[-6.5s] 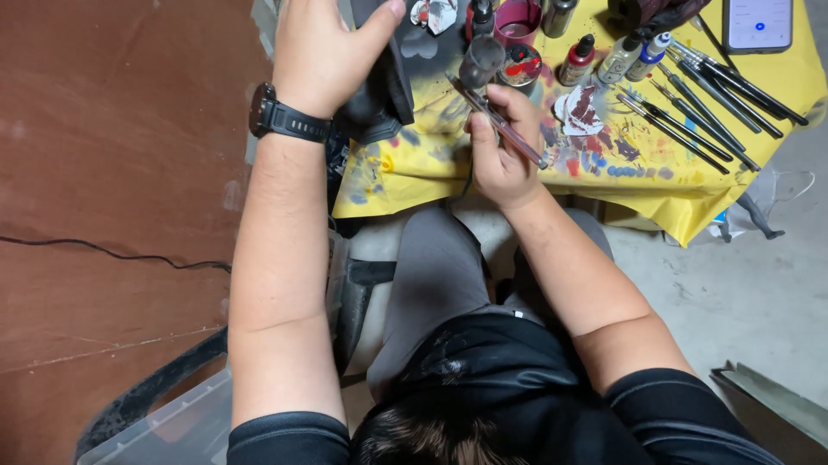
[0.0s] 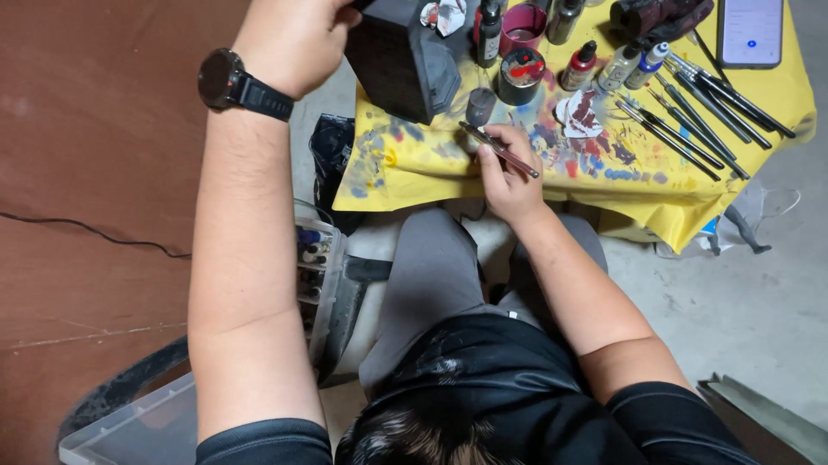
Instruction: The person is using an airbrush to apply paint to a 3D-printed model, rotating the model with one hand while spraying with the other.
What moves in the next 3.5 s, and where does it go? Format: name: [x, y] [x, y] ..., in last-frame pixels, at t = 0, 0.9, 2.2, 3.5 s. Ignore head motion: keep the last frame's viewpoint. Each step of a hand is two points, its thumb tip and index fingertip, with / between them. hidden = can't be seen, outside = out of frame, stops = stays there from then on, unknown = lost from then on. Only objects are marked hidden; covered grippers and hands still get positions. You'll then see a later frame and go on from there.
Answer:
red-handled airbrush with paint cup: [492, 143] [470, 156] [469, 135] [505, 125]
left hand: [335, 17]/[349, 14] [330, 20]/[353, 14] [331, 21]/[350, 17] [369, 26]/[408, 2]
right hand: [485, 146]/[488, 128] [464, 161]/[472, 146] [460, 141]/[472, 123] [498, 129]/[508, 106]

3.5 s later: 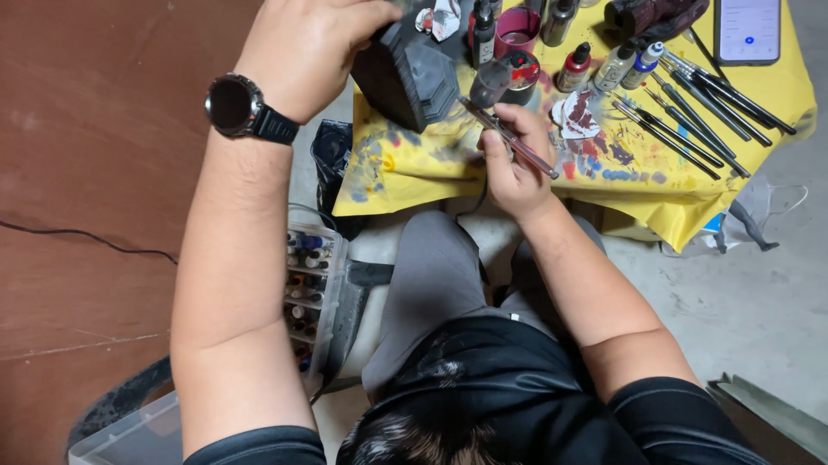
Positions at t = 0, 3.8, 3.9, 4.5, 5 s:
dark gray model wall with octagonal base: [401, 71] hidden [374, 77] [389, 68] [384, 71]
red-handled airbrush with paint cup: [499, 129] [434, 130] [455, 130] [502, 162] [514, 167]
right hand: [492, 134]/[501, 110] [428, 137]/[437, 115] [447, 139]/[460, 113] [494, 168]/[505, 148] [507, 169]/[515, 149]

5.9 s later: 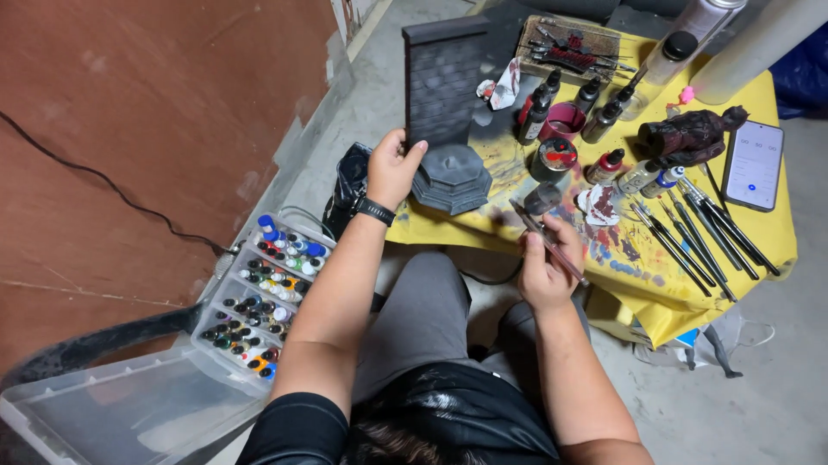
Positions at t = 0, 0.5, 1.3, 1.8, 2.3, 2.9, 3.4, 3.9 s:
dark gray model wall with octagonal base: [444, 119] [315, 193] [332, 230] [346, 237] stops
red-handled airbrush with paint cup: [542, 235] [475, 231] [379, 223] [392, 226] [395, 226] [394, 229] [388, 234] [382, 239]
left hand: [421, 144]/[417, 138] [312, 224]/[308, 217] [329, 262]/[324, 249] [337, 267]/[335, 256] [339, 269]/[337, 258] stops
right hand: [537, 232]/[548, 217] [468, 229]/[474, 212] [374, 221]/[374, 208] [386, 223]/[388, 210] [388, 224]/[391, 213] [388, 227]/[391, 216] [382, 233]/[385, 223] [375, 240]/[379, 228]

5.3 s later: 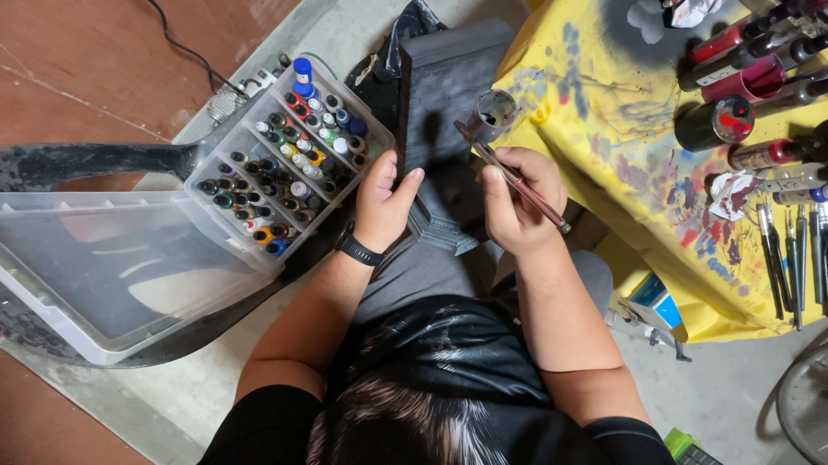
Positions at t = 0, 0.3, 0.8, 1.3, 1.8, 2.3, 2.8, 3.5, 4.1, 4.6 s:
red-handled airbrush with paint cup: [502, 168] [498, 169] [513, 166] [552, 150] [552, 149] [539, 155] [529, 158] [516, 163] [504, 170] [549, 152]
right hand: [490, 167]/[502, 152] [484, 169]/[496, 157] [499, 165]/[510, 146] [546, 145]/[559, 130] [545, 142]/[557, 130] [529, 150]/[542, 139] [518, 155]/[531, 143] [506, 161]/[518, 150] [489, 168]/[503, 156] [542, 149]/[555, 131]

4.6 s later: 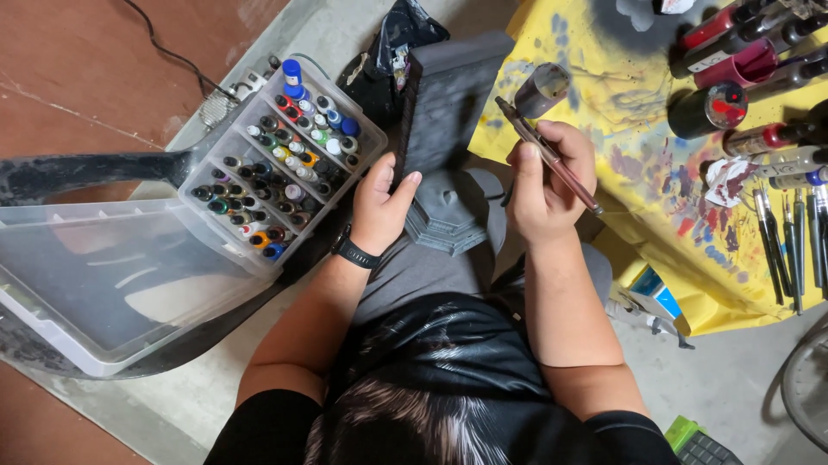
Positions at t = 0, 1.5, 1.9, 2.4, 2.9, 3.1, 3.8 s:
red-handled airbrush with paint cup: [540, 146] [538, 165] [541, 163] [537, 164] [532, 167] [528, 168] [514, 173]
right hand: [533, 144]/[545, 125] [531, 161]/[542, 146] [534, 159]/[545, 144] [529, 160]/[540, 149] [522, 163]/[533, 152] [518, 164]/[529, 154] [503, 171]/[515, 162]

